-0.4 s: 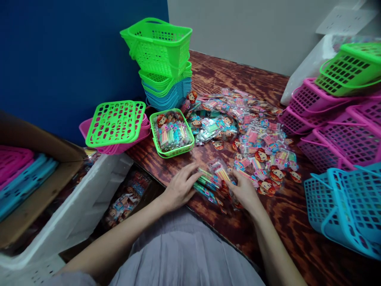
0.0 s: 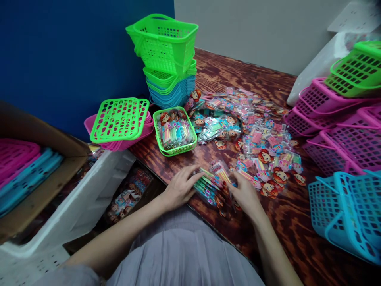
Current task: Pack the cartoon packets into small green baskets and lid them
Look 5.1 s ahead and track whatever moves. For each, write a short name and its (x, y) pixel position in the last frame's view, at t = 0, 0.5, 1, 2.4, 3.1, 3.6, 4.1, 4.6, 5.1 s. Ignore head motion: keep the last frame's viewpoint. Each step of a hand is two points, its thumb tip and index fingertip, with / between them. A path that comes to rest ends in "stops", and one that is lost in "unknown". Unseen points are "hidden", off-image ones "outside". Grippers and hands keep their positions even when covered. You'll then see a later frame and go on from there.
bunch of cartoon packets: (210, 189) (212, 192) (212, 203) (223, 188) (186, 185) (180, 140) (169, 122) (171, 127) (172, 125)
single cartoon packet: (223, 176) (221, 180) (220, 188) hidden hidden hidden hidden hidden hidden
left hand: (194, 186)/(205, 174) (199, 184)/(212, 175) (198, 192)/(208, 189) (210, 190)/(215, 183) (191, 199)/(198, 178) (139, 127)/(169, 139) (162, 127)/(153, 112) (161, 134)/(162, 119) (165, 134)/(170, 124)
right hand: (226, 181)/(226, 180) (228, 185)/(228, 166) (234, 201)/(228, 179) (257, 185)/(248, 185) (193, 182)/(187, 149) (172, 133)/(175, 129) (170, 112)/(181, 113) (172, 114)/(171, 117) (174, 112)/(174, 112)

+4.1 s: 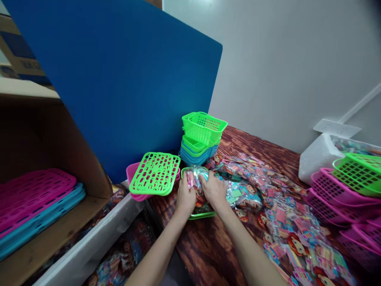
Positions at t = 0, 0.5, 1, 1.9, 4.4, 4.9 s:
green perforated lid: (154, 173) (154, 173) (154, 173) (154, 173) (152, 172) (147, 222)
left hand: (192, 186)/(186, 170) (190, 194)/(192, 178) (194, 195)/(200, 185) (194, 192)/(199, 190) (186, 224)/(190, 211) (117, 197)/(139, 188)
right hand: (202, 175)/(208, 175) (201, 175)/(198, 176) (205, 175)/(203, 173) (198, 176)/(198, 168) (167, 167)/(169, 160) (181, 214)/(174, 188)

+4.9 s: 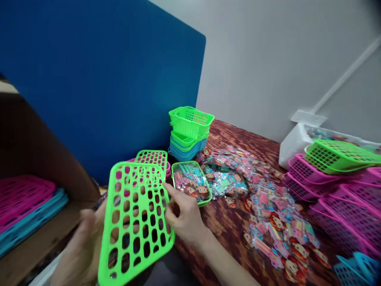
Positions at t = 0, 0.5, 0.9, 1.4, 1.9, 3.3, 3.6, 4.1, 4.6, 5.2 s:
small green basket with packets: (191, 184) (191, 184) (191, 184) (191, 184) (202, 217) (205, 220) (206, 220) (203, 220) (207, 224) (207, 224)
green perforated lid: (138, 218) (182, 208) (194, 188) (193, 181) (201, 213) (204, 213) (205, 213) (203, 213) (204, 214) (209, 219)
left hand: (102, 198)/(128, 187) (176, 198)/(166, 184) (176, 179)/(171, 171) (179, 183)/(178, 174) (183, 215)/(185, 200) (188, 187)/(195, 184) (191, 187)/(194, 184) (188, 191)/(199, 183) (208, 198)/(201, 182) (211, 200)/(213, 187)
right hand: (172, 207)/(164, 184) (198, 187)/(196, 172) (207, 173)/(202, 164) (204, 171)/(198, 163) (216, 201)/(206, 186) (211, 188)/(208, 177) (244, 220)/(236, 216) (219, 252)/(222, 253) (249, 257)/(239, 246) (218, 190)/(217, 196)

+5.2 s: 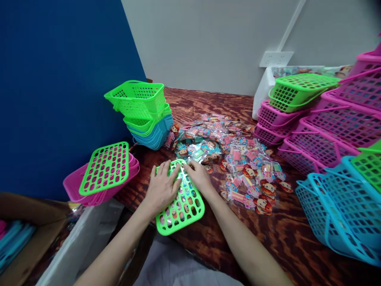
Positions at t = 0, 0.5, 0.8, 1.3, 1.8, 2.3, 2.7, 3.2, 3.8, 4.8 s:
small green basket with packets: (179, 201) (179, 201) (179, 201) (180, 209) (179, 208) (190, 201) (191, 204) (192, 203) (196, 203) (196, 203)
green perforated lid: (179, 196) (179, 197) (180, 197) (180, 199) (179, 197) (190, 191) (191, 194) (193, 193) (197, 193) hidden
left hand: (178, 178)/(179, 165) (181, 179)/(181, 167) (181, 179)/(180, 165) (182, 177)/(178, 164) (182, 160)/(176, 165) (167, 170)/(164, 176) (165, 177)/(164, 183) (164, 187)/(174, 177) (190, 192)/(189, 178) unknown
right hand: (185, 166)/(185, 172) (186, 166)/(183, 164) (194, 186)/(192, 180) (203, 197)/(198, 203) (202, 197)/(198, 199) (215, 183)/(214, 175) (220, 191)/(218, 181) (222, 189)/(218, 178) (229, 214)/(229, 199) (220, 229)/(218, 211)

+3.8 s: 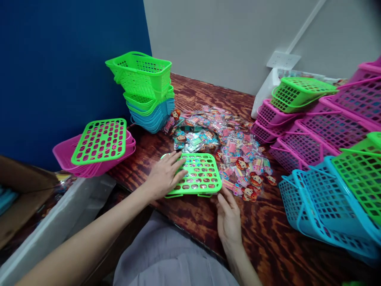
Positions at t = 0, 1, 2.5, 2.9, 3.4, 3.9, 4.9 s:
small green basket with packets: (192, 181) (192, 181) (192, 181) (192, 181) (192, 181) (187, 182) (190, 189)
green perforated lid: (192, 174) hidden (192, 174) (191, 176) (190, 173) (188, 175) (192, 182)
right hand: (220, 195)/(221, 183) (210, 207)/(211, 190) (218, 189)/(219, 186) (217, 189)/(220, 185) (205, 194)/(196, 182) (205, 175)/(199, 169) (231, 183)/(226, 187)

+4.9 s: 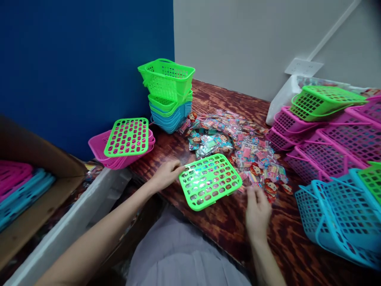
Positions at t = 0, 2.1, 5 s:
small green basket with packets: (210, 188) (222, 191) (358, 80)
green perforated lid: (210, 181) (223, 188) (376, 59)
left hand: (186, 167)/(176, 173) (210, 159)/(208, 167) (336, 63)/(327, 70)

